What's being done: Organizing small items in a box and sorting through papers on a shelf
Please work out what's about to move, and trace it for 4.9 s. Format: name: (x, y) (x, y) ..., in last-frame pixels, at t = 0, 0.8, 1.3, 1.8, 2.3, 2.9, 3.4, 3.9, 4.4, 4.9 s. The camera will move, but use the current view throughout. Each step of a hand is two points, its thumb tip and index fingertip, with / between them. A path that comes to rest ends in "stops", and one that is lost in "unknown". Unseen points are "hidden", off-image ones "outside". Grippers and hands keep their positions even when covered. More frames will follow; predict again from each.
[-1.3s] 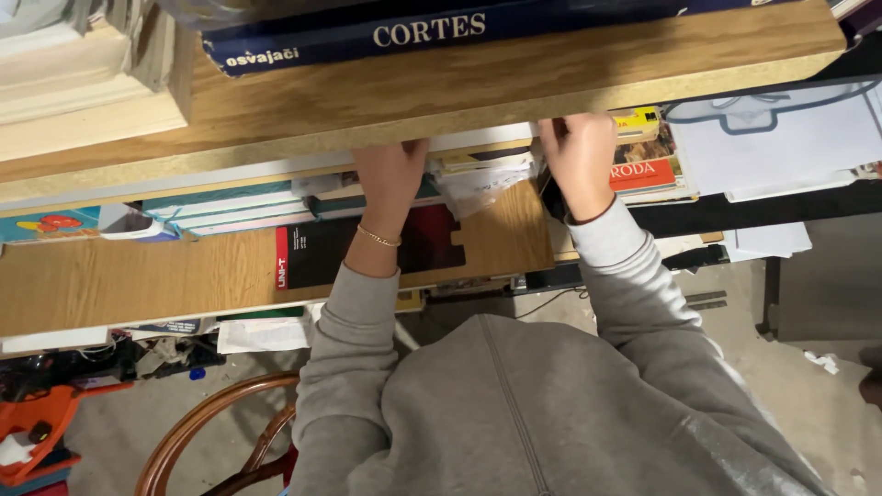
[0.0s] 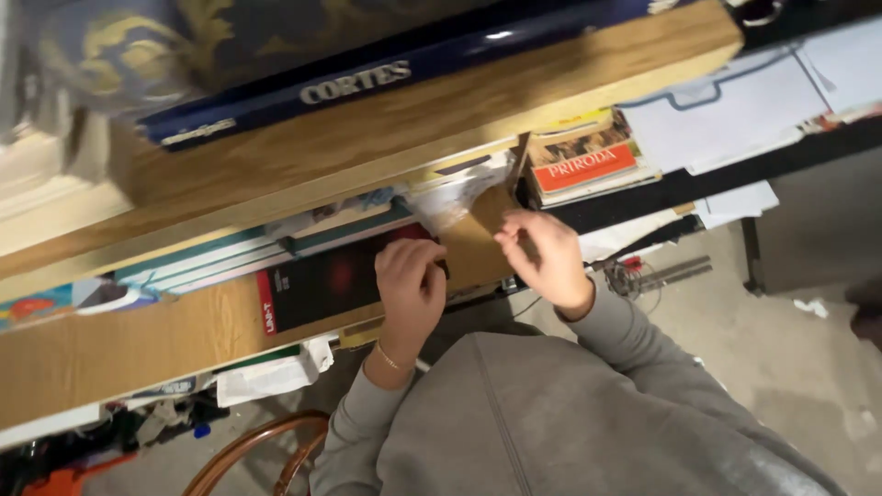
stack of white papers with a green folder: (852, 58) (852, 58) (852, 58) (852, 58) (852, 58) (852, 58) (852, 58) (869, 62) (810, 76) (809, 83)
left hand: (427, 255)/(446, 252) (565, 246)/(576, 256) (791, 200)/(804, 217) (881, 162)/outside outside outside outside outside outside/(871, 23) outside/(855, 17)
right hand: (499, 233)/(505, 219) (652, 242)/(655, 228) outside outside outside outside outside outside outside outside

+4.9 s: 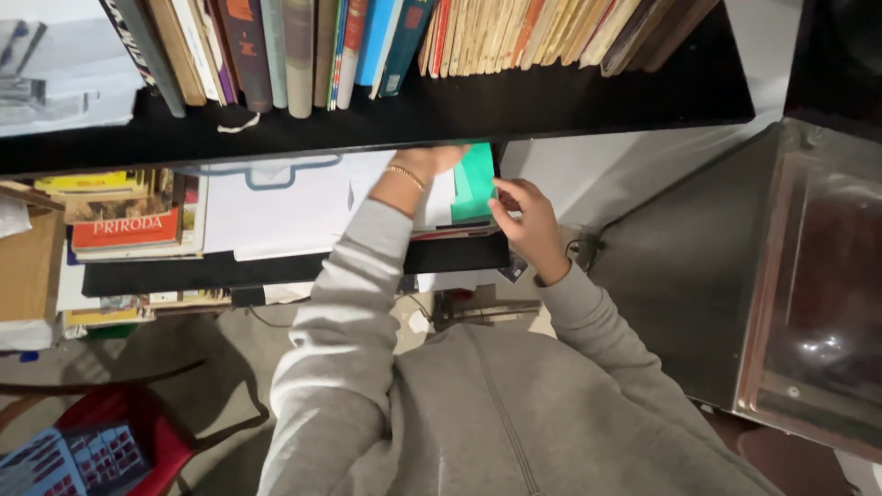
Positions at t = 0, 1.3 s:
stack of white papers with a green folder: (433, 190) (389, 211)
left hand: (489, 141)/(468, 133) (433, 290)/(426, 243)
right hand: (491, 202)/(494, 180) (428, 236)/(370, 269)

